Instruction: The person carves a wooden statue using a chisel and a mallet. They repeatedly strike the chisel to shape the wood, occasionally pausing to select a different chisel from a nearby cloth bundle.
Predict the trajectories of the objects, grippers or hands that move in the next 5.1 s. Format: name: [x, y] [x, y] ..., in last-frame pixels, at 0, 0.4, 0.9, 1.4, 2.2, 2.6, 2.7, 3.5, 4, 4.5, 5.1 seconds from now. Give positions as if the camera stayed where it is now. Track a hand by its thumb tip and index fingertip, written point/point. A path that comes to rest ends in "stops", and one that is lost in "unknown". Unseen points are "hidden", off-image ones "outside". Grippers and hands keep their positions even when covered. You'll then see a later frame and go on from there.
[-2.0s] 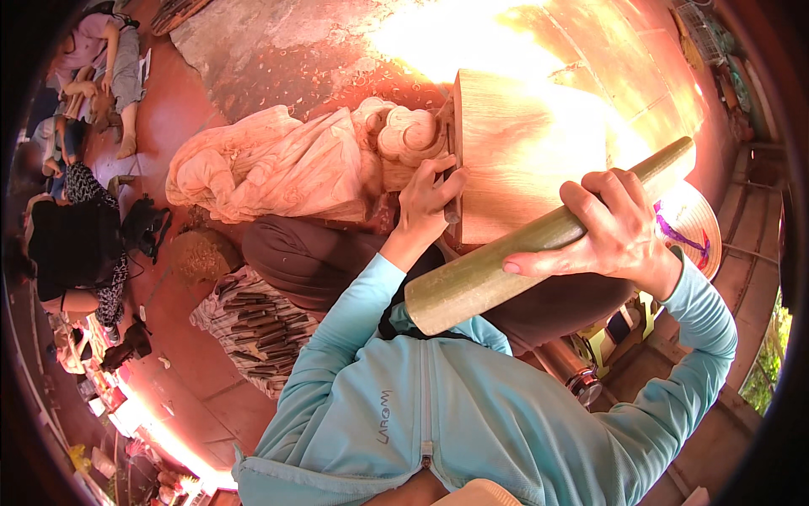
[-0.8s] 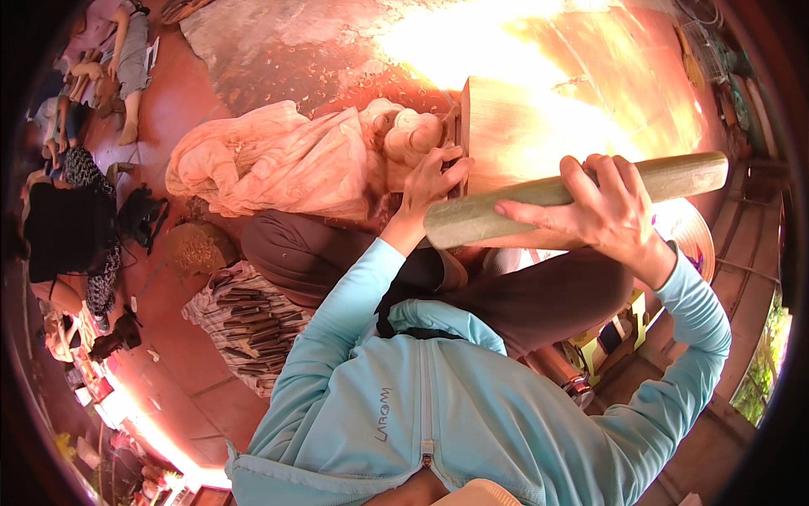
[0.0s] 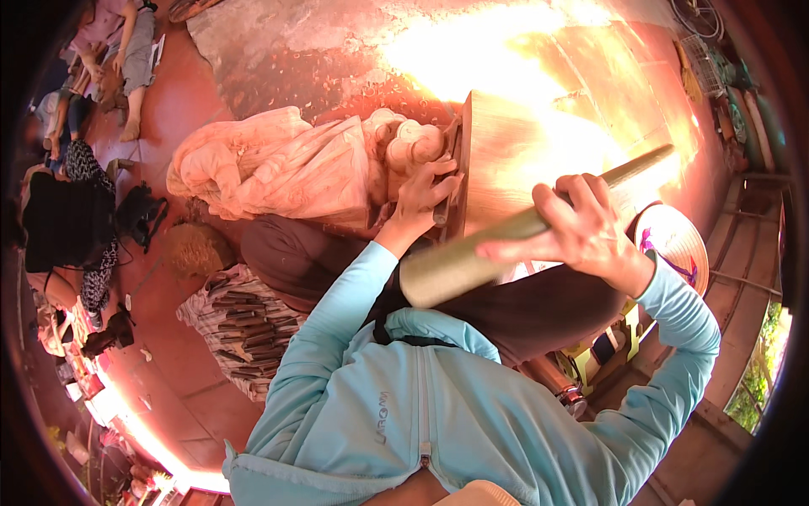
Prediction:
long greenish wooden mallet: [537, 229] [539, 242] [553, 236] [560, 233] [549, 231] [563, 247] [573, 228] [621, 170] stops
dark-handled carving chisel: [444, 192] [447, 203] [460, 200] [456, 201] [444, 196] [404, 185] [337, 196] [190, 463] [190, 467] [219, 454] [345, 146]
left hand: [459, 195]/[459, 175] [455, 212]/[463, 191] [471, 205]/[479, 179] [469, 206]/[474, 181] [461, 198]/[461, 174] [411, 185]/[406, 184] [335, 193]/[331, 194] unknown
right hand: [525, 216]/[474, 225] [541, 237]/[483, 248] [552, 228]/[499, 246] [550, 217]/[507, 234] [538, 221]/[492, 228] [575, 242]/[540, 226] [587, 233]/[566, 200] [605, 197]/[619, 168] stops

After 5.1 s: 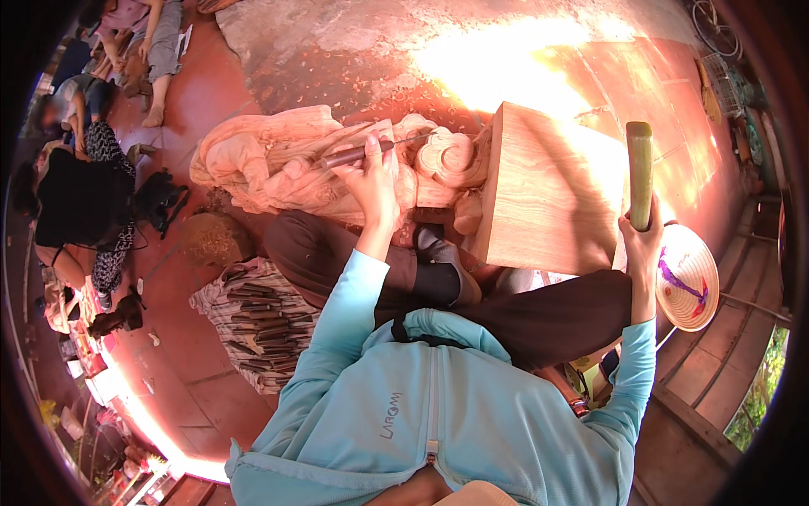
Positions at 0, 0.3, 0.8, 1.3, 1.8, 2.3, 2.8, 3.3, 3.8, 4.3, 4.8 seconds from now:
long greenish wooden mallet: [641, 190] [636, 191] [446, 106] [444, 61] [430, 49] [398, 42] [373, 44] [382, 27] [374, 24] [372, 23] [383, 22]
dark-handled carving chisel: [377, 148] [377, 152] [377, 152] [376, 148] [373, 144] [374, 126] [385, 107] [397, 99] [400, 92] [407, 87] [414, 84]
left hand: [370, 139]/[349, 146] [374, 142]/[350, 147] [389, 139]/[357, 138] [392, 137]/[365, 130] [390, 133]/[368, 129] [386, 119]/[357, 107] [394, 101]/[369, 83] [402, 93]/[382, 67] [407, 86]/[391, 59] [414, 81]/[404, 54] [421, 77]/[413, 50]
right hand: [625, 217]/[642, 184] [619, 210]/[639, 181] [458, 113]/[382, 86] [397, 89]/[326, 99] [398, 77]/[355, 72] [396, 50]/[357, 47] [402, 25]/[363, 22] [416, 8]/[375, 5] [431, 4]/outside outside [444, 3]/outside

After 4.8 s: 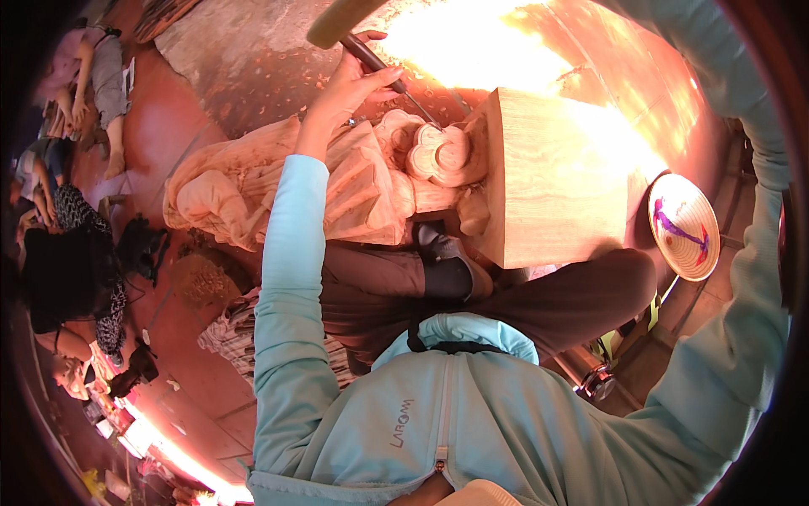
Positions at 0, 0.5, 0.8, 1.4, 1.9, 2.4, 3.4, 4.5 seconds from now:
long greenish wooden mallet: [344, 15] [377, 9] [452, 31] [518, 136] [543, 100] [487, 76] [374, 34] [351, 21]
dark-handled carving chisel: [389, 78] [390, 87] [358, 147] [393, 176] [408, 185] [392, 156] [387, 109] [395, 92]
left hand: [396, 69]/[381, 38] [384, 70]/[371, 47] [376, 131]/[334, 121] [412, 157]/[372, 150] [417, 158]/[408, 153] [404, 144]/[401, 137] [398, 100]/[366, 75] [408, 80]/[374, 52]
right hand: outside outside [459, 46]/[380, 15] [509, 164]/[398, 119] [483, 133]/[383, 163] [456, 100]/[369, 95] [418, 20]/[346, 19] outside

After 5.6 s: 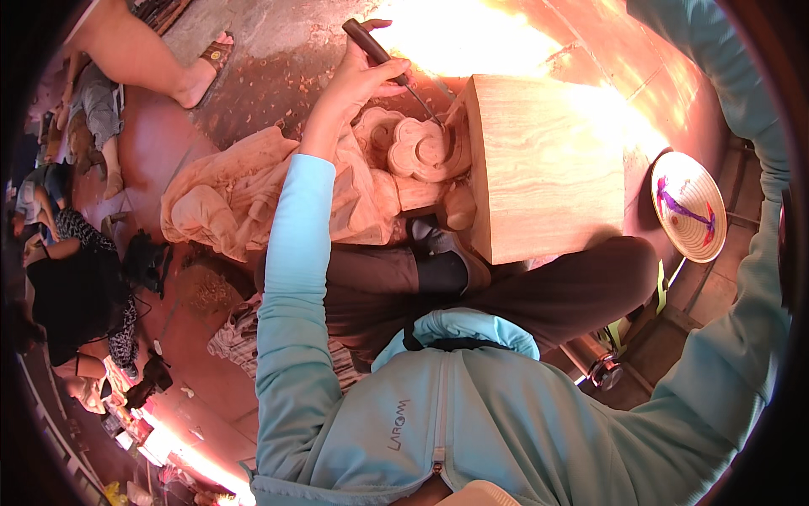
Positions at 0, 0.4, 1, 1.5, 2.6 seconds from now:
dark-handled carving chisel: [393, 71] [404, 66] [421, 64] [433, 61] [443, 65]
left hand: [409, 63]/[389, 26] [421, 61]/[406, 24] [440, 58]/[431, 20] [453, 62]/[452, 25] [464, 64]/[465, 30]
right hand: outside outside outside outside [556, 3]/outside

